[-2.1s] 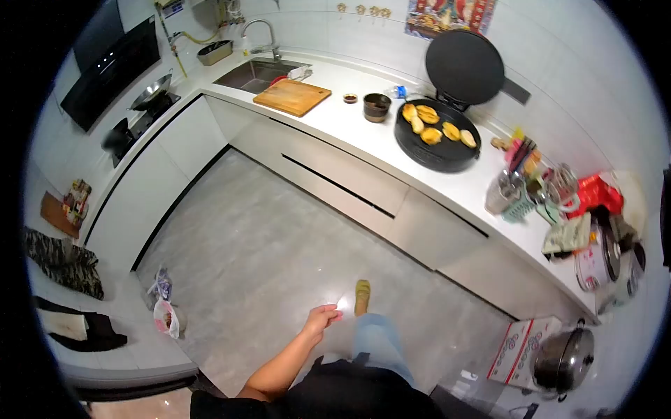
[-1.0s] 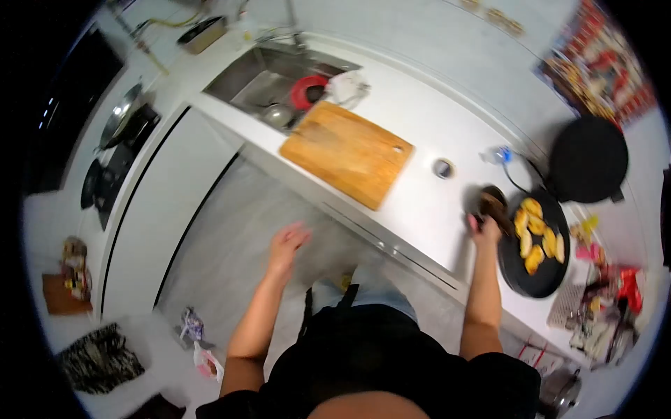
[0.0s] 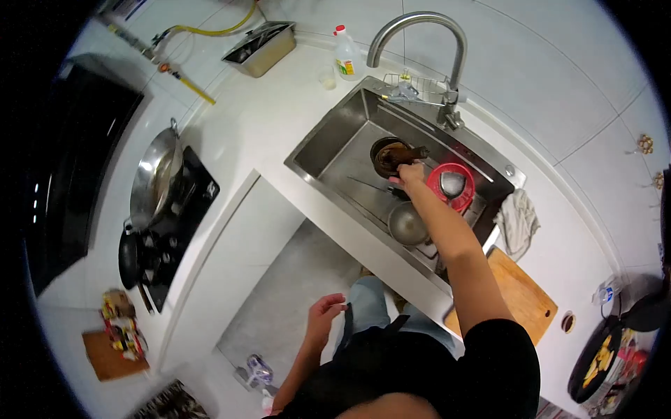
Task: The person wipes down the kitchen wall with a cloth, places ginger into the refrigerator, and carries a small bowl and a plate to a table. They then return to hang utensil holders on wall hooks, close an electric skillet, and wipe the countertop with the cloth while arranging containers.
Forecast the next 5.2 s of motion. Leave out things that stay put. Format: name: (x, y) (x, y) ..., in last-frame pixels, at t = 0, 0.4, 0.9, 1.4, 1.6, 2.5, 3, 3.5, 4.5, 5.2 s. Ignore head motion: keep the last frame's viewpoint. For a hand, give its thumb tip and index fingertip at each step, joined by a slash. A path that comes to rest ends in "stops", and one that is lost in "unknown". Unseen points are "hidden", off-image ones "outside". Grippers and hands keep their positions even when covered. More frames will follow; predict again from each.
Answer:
dark bowl with brush: (390, 157) (379, 142) (379, 143) (379, 143) (379, 143) (379, 143) (379, 143) hidden hidden hidden
small cup of dark sauce: (567, 323) (567, 323) (567, 323) (567, 323) (567, 323) (566, 315) (566, 348) (570, 385) outside outside
wooden cutting board: (516, 301) (516, 301) (516, 301) (516, 301) (516, 301) (513, 311) (511, 308) (530, 327) hidden hidden
left hand: (339, 305)/(340, 295) (335, 186)/(343, 172) (395, 156)/(415, 140) (399, 178)/(413, 166) (411, 189)/(406, 175) (492, 284)/(492, 266) (490, 294)/(493, 276) (535, 326)/(544, 314) outside outside
right hand: (399, 167)/(409, 157) (387, 143)/(388, 146) (415, 189)/(425, 179) (472, 279)/(471, 277) (528, 316)/(520, 312) (560, 321)/(583, 313) (561, 349)/(581, 348) (566, 386)/(583, 390) outside outside

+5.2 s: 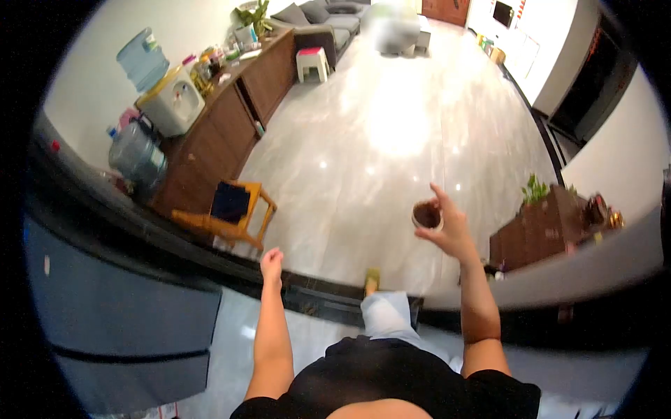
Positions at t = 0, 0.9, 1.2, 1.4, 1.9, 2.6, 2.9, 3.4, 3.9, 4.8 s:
small cup of dark sauce: (427, 216) (432, 42) (435, 29) (434, 22) (436, 16) (435, 12) (432, 12) (423, 18) (420, 26) (420, 27)
left hand: (281, 257)/(279, 253) (345, 66)/(343, 68) (362, 58)/(361, 59) (368, 78)/(367, 79) (385, 32)/(384, 34) (398, 39)/(399, 39) (397, 19)/(397, 20) (414, 24)/(415, 24) (435, 22)/(434, 23) (423, 13)/(422, 14)
right hand: (416, 235)/(432, 186) (428, 44)/(435, 36) (431, 30)/(437, 25) (431, 23)/(436, 18) (434, 16)/(438, 12) (432, 13)/(435, 9) (430, 12)/(432, 9) (423, 18)/(424, 14) (420, 26)/(418, 23) (422, 21)/(422, 22)

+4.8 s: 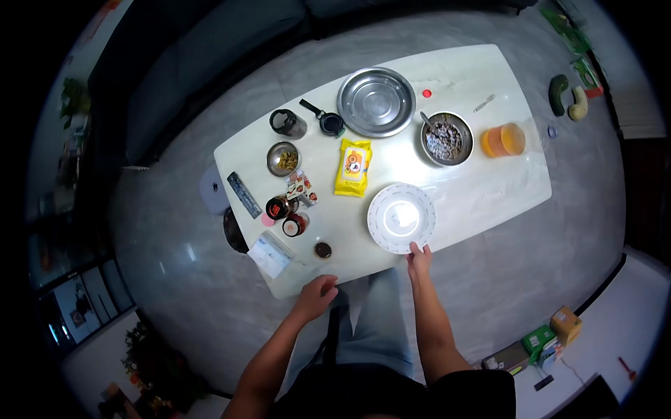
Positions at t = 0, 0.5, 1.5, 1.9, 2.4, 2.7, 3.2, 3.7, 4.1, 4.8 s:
white patterned plate: (402, 218) (375, 105) (373, 97) (367, 125) (231, 302) (174, 309) (133, 312) (107, 285) (94, 283) (87, 288)
round steel plate: (376, 102) (376, 102) (376, 98) (373, 122) (238, 293) (179, 303) (136, 309) (109, 282) (96, 281) (89, 287)
left hand: (334, 291)/(333, 279) (311, 330)/(309, 326) (309, 365)/(308, 362) (295, 369)/(294, 365) (238, 373)/(238, 370) (217, 364)/(218, 361) (229, 369)/(230, 369) (143, 327)/(144, 325) (133, 311)/(133, 311) (107, 313)/(108, 312)
right hand: (411, 240)/(415, 233) (382, 126)/(386, 124) (383, 116)/(386, 117) (378, 161)/(379, 155) (252, 321)/(254, 312) (185, 316)/(190, 311) (135, 310)/(137, 307) (107, 286)/(109, 283) (93, 282)/(95, 279) (86, 287)/(87, 284)

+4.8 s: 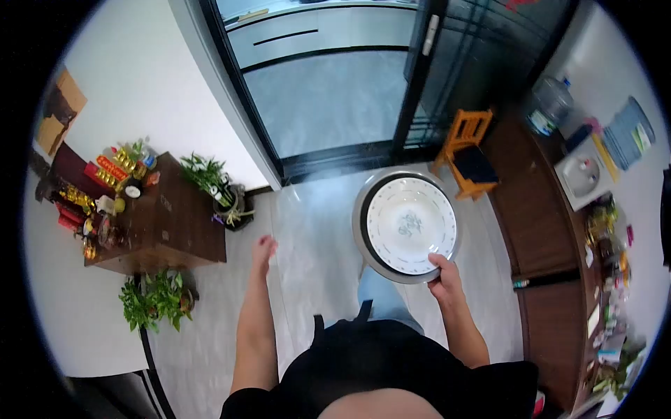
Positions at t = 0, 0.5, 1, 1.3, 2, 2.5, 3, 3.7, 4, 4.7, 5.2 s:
white patterned plate: (410, 225) (334, 64) (323, 34) (311, 16) (246, 12) (215, 19) (194, 33) (187, 38) stops
round steel plate: (407, 225) (332, 64) (323, 34) (310, 16) (246, 12) (215, 19) (194, 33) (187, 38) stops
left hand: (271, 238)/(273, 236) (289, 233)/(292, 236) (269, 90)/(269, 95) (264, 42)/(264, 43) (242, 80)/(241, 83) (212, 59)/(211, 60) (209, 66)/(210, 68) (199, 65)/(200, 65) (203, 63)/(204, 64) (265, 7)/(267, 8) outside
right hand: (431, 256)/(429, 245) (354, 79)/(355, 80) (337, 42)/(339, 46) (322, 21)/(324, 25) (255, 13)/(256, 15) (222, 19)/(222, 20) (198, 33)/(200, 34) (193, 36)/(194, 38) (206, 22)/(206, 23) (278, 2)/(274, 6) outside

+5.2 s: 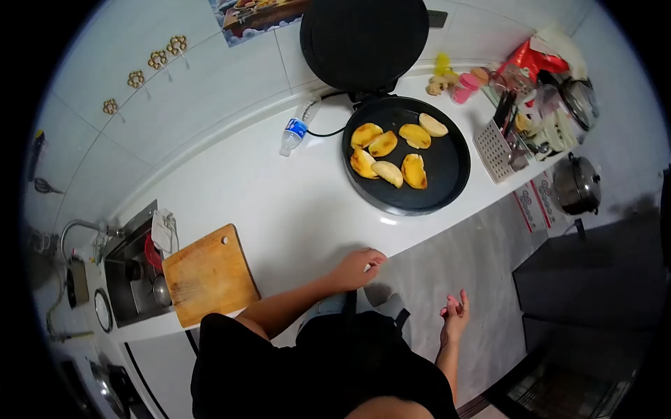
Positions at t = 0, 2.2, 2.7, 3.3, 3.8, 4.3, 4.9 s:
black electric skillet: (406, 154) (414, 166) (413, 164) (412, 162) (409, 157) stops
white cloth: (164, 229) (164, 229) (164, 229) (164, 229) (164, 229) (157, 234) (224, 192)
left hand: (376, 268)/(379, 260) (432, 9)/outside unknown
right hand: (454, 300)/(461, 291) (463, 214)/(460, 198) unknown

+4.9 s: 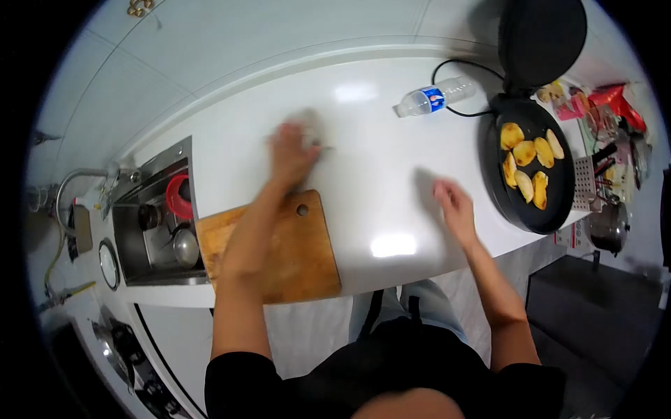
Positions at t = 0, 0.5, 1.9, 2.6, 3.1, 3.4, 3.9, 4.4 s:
white cloth: (302, 134) (350, 120) (442, 183) (478, 217) (389, 212) (464, 247) (496, 262) (523, 263)
clear plastic bottle with blue label: (434, 98) (446, 93) (514, 197) (527, 293) (522, 299) (526, 306) (474, 203) (459, 170)
left hand: (316, 150)/(297, 126) (356, 132)/(328, 116) (443, 208)/(448, 177) (467, 226)/(481, 220) (397, 209)/(382, 186) (473, 251)/(467, 226) (473, 263)/(478, 245) (469, 264)/(478, 253)
right hand: (438, 191)/(434, 185) (421, 112)/(416, 104) (513, 246)/(538, 236) (528, 327)/(545, 316) (531, 327)/(544, 315) (532, 330)/(544, 319) (468, 245)/(479, 235) (571, 225)/(576, 224)

